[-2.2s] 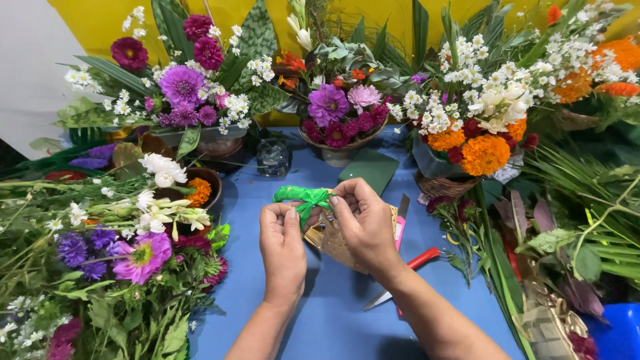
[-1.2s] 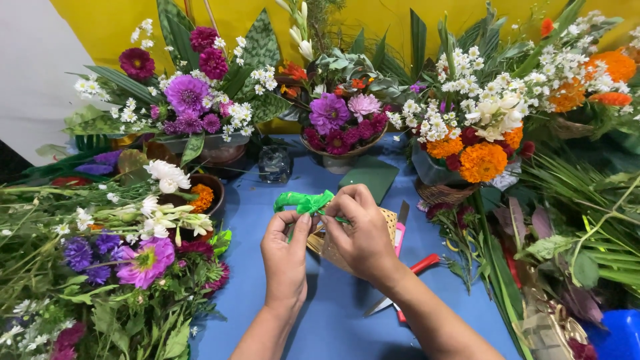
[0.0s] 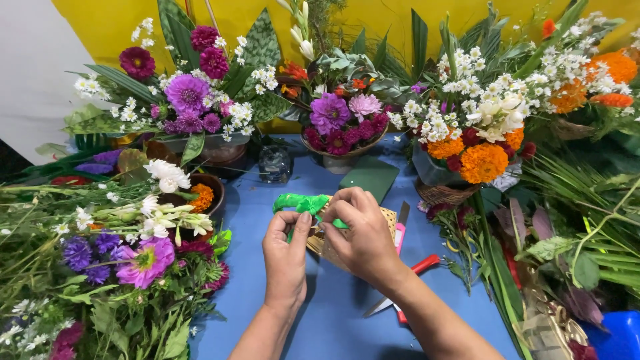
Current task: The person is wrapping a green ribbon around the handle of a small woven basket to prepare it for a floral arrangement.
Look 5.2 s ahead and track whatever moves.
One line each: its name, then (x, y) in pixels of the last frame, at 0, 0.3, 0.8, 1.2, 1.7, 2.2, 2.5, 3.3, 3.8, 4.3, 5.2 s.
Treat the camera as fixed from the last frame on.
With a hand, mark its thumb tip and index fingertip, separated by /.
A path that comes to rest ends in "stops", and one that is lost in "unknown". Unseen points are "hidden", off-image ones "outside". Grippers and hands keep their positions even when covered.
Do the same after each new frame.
right hand: (326, 224)/(329, 223) (328, 224)/(331, 223) (327, 207)/(331, 205) (322, 216)/(329, 212) (325, 220)/(330, 219) (331, 222)/(333, 221) (325, 222)/(334, 218) (324, 213)/(328, 212) (321, 216)/(324, 214) (324, 214)/(327, 211) (322, 224)/(329, 219)

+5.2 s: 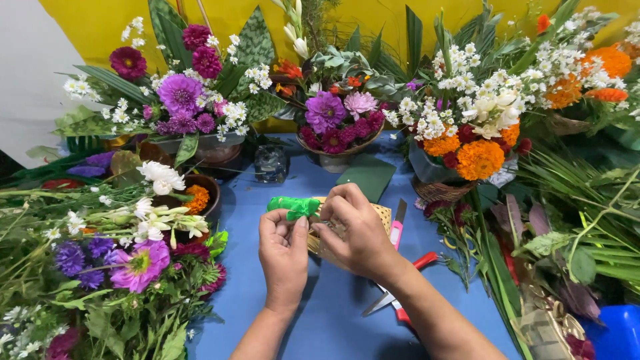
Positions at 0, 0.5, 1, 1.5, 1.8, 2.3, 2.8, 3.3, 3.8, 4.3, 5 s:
right hand: (318, 224)/(325, 218) (322, 224)/(329, 225) (321, 222)/(330, 217) (319, 220)/(303, 211) (315, 214)/(306, 211) (313, 213)/(308, 205) (312, 213)/(308, 207) (313, 213)/(309, 208) (314, 215)/(308, 201) (312, 212)/(310, 202) (312, 211)/(312, 207)

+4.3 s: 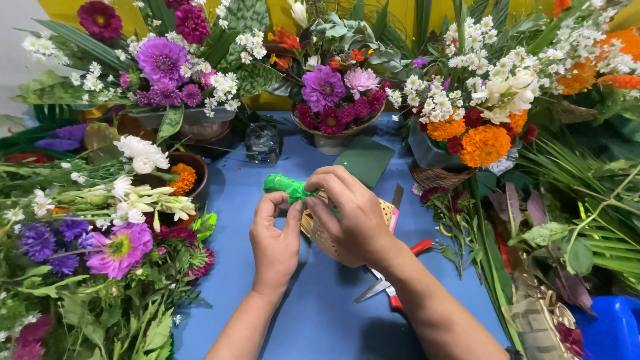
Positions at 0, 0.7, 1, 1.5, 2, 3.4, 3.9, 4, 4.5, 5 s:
left hand: (299, 202)/(294, 202) (295, 200)/(291, 202) (289, 202)/(289, 203) (289, 203)/(288, 204) (288, 203)/(289, 209) (284, 202)/(289, 208) (281, 202)/(287, 210) (281, 202)/(288, 203) (284, 202)/(285, 199) (305, 204)/(304, 195)
right hand: (309, 196)/(306, 185) (309, 194)/(309, 191) (318, 192)/(313, 193) (319, 197)/(313, 191) (317, 199)/(320, 202) (323, 192)/(323, 198) (326, 191)/(321, 196) (327, 189)/(320, 194) (332, 185)/(325, 185) (323, 205)/(324, 187)

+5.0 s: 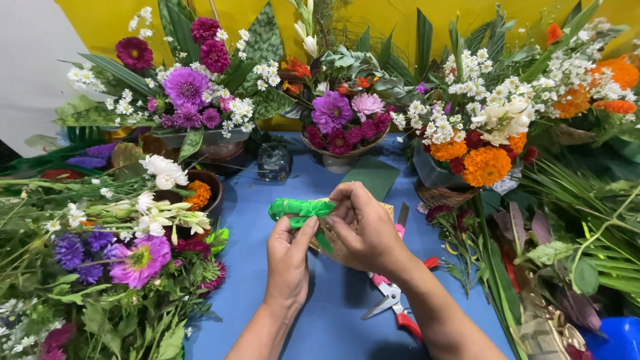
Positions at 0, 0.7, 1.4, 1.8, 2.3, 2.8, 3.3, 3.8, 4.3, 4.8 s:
small woven basket: (337, 236) (337, 238) (332, 233) (331, 233) (331, 233) (332, 235) (340, 240) (347, 250) stops
green ribbon: (303, 209) (302, 211) (297, 213) (296, 212) (295, 212) (299, 209) (308, 206) (316, 202) stops
left hand: (314, 219)/(313, 211) (315, 219)/(312, 211) (314, 217)/(309, 213) (314, 217)/(310, 219) (313, 215)/(308, 223) (311, 214)/(310, 212) (319, 220)/(321, 196) (326, 222)/(324, 206) (326, 226)/(327, 208) (330, 229)/(329, 207)
right hand: (331, 220)/(333, 203) (327, 212)/(328, 207) (328, 228)/(335, 227) (331, 226)/(339, 228) (337, 226)/(337, 226) (320, 229)/(339, 211) (325, 220)/(320, 187) (326, 215)/(328, 191) (324, 217)/(326, 195) (326, 214)/(327, 198)

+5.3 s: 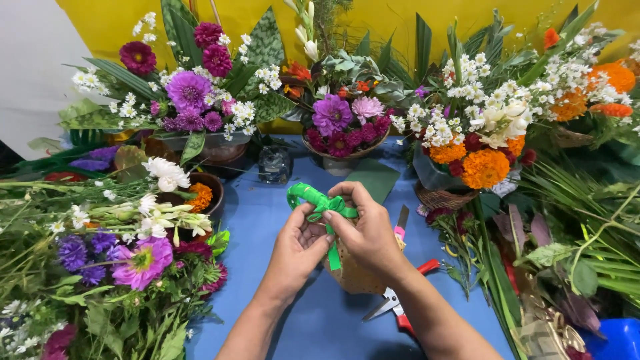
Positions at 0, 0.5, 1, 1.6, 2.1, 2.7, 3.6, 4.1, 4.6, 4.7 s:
green ribbon: (322, 203) (314, 205) (299, 210) (304, 212) (306, 211) (303, 206) stops
left hand: (333, 234)/(327, 205) (323, 222)/(319, 207) (316, 216)/(315, 215) (320, 220)/(319, 215) (327, 223)/(325, 212) (319, 219)/(316, 211) (309, 217)/(304, 216) (306, 215)/(303, 214) (294, 217)/(297, 220) (294, 217)/(297, 221)
right hand: (328, 213)/(330, 195) (335, 213)/(340, 204) (328, 223)/(336, 225) (332, 213)/(338, 219) (335, 211)/(335, 213) (328, 215)/(327, 211) (332, 208)/(333, 206) (335, 206)/(333, 206) stops

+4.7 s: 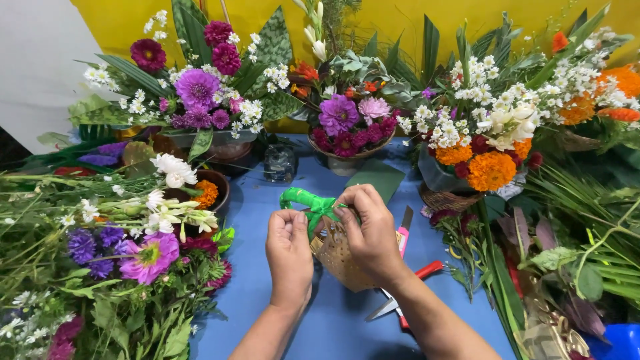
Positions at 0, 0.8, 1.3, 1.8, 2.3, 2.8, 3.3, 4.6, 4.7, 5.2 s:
small woven basket: (344, 251) (347, 248) (344, 250) (334, 246) (334, 247) (330, 247) (330, 247) (330, 247) (326, 246) (336, 235)
green ribbon: (312, 204) (314, 201) (310, 203) (297, 202) (299, 199) (297, 200) (296, 201) (301, 200) (296, 202) (296, 204)
left hand: (299, 216)/(302, 220) (301, 211)/(304, 207) (318, 211)/(315, 204) (307, 209)/(305, 205) (313, 207)/(309, 199) (311, 210)/(306, 202) (312, 211)/(308, 206) (317, 209)/(311, 198) stops
right hand: (341, 207)/(340, 210) (338, 204)/(339, 203) (333, 211)/(336, 205) (321, 229)/(323, 230) (321, 226)/(334, 219) (325, 222)/(330, 225) (328, 223)/(332, 227) (329, 216)/(340, 211) (334, 219)/(333, 221) (300, 243)/(309, 235)

